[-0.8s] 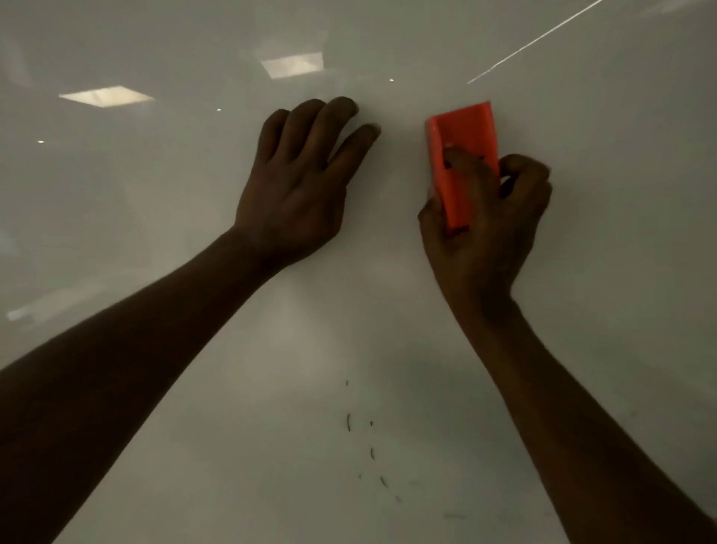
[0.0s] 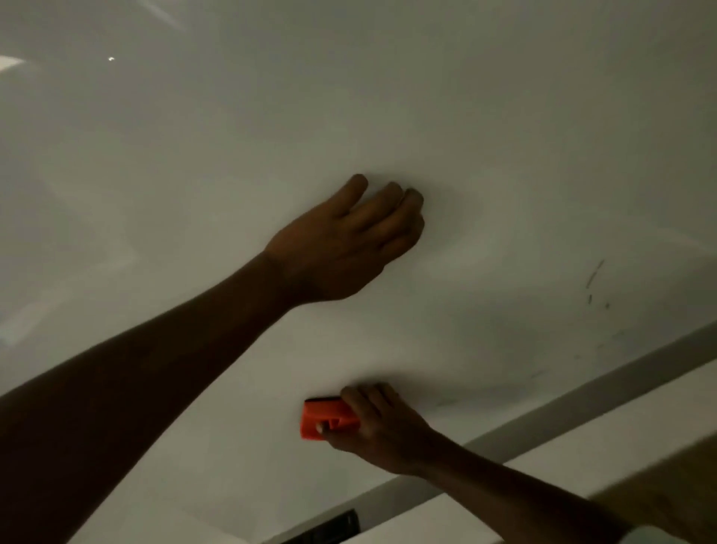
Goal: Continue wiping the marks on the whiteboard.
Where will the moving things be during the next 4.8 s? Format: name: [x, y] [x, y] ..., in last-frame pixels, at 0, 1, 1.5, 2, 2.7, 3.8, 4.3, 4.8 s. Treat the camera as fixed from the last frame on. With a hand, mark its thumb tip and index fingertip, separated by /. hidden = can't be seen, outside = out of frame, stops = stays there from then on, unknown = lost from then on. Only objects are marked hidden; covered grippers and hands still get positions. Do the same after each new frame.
orange whiteboard eraser: [334, 417] [439, 387] [504, 389] [561, 381] [614, 264] outside outside outside
left hand: [383, 237]/[404, 206] [465, 252]/[489, 222] [531, 265]/[551, 241] [535, 267]/[551, 243] [525, 264]/[549, 238] [550, 242]/[558, 220] [563, 27]/outside [597, 1]/outside
right hand: [340, 434]/[321, 424] [426, 385]/[448, 372] [468, 384]/[506, 379] [555, 373]/[585, 375] [596, 262]/[641, 253] outside outside outside

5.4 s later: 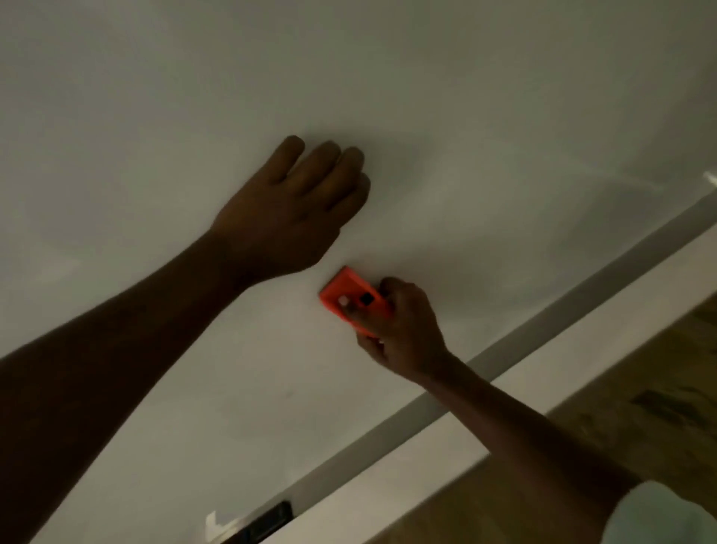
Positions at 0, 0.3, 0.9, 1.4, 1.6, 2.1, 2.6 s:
orange whiteboard eraser: [358, 304] [286, 394] [455, 274] [479, 230] [532, 282] [556, 175] [556, 301]
left hand: [334, 195]/[349, 163] [316, 207]/[327, 177] [356, 238]/[365, 206] [415, 260]/[431, 226] [420, 262]/[437, 229] [426, 263]/[442, 228] [478, 231]/[492, 197]
right hand: [350, 325]/[335, 293] [299, 408]/[278, 401] [432, 285]/[461, 269] [469, 232]/[497, 212] [532, 277]/[554, 276] [563, 183]/[598, 166] [542, 295]/[585, 291]

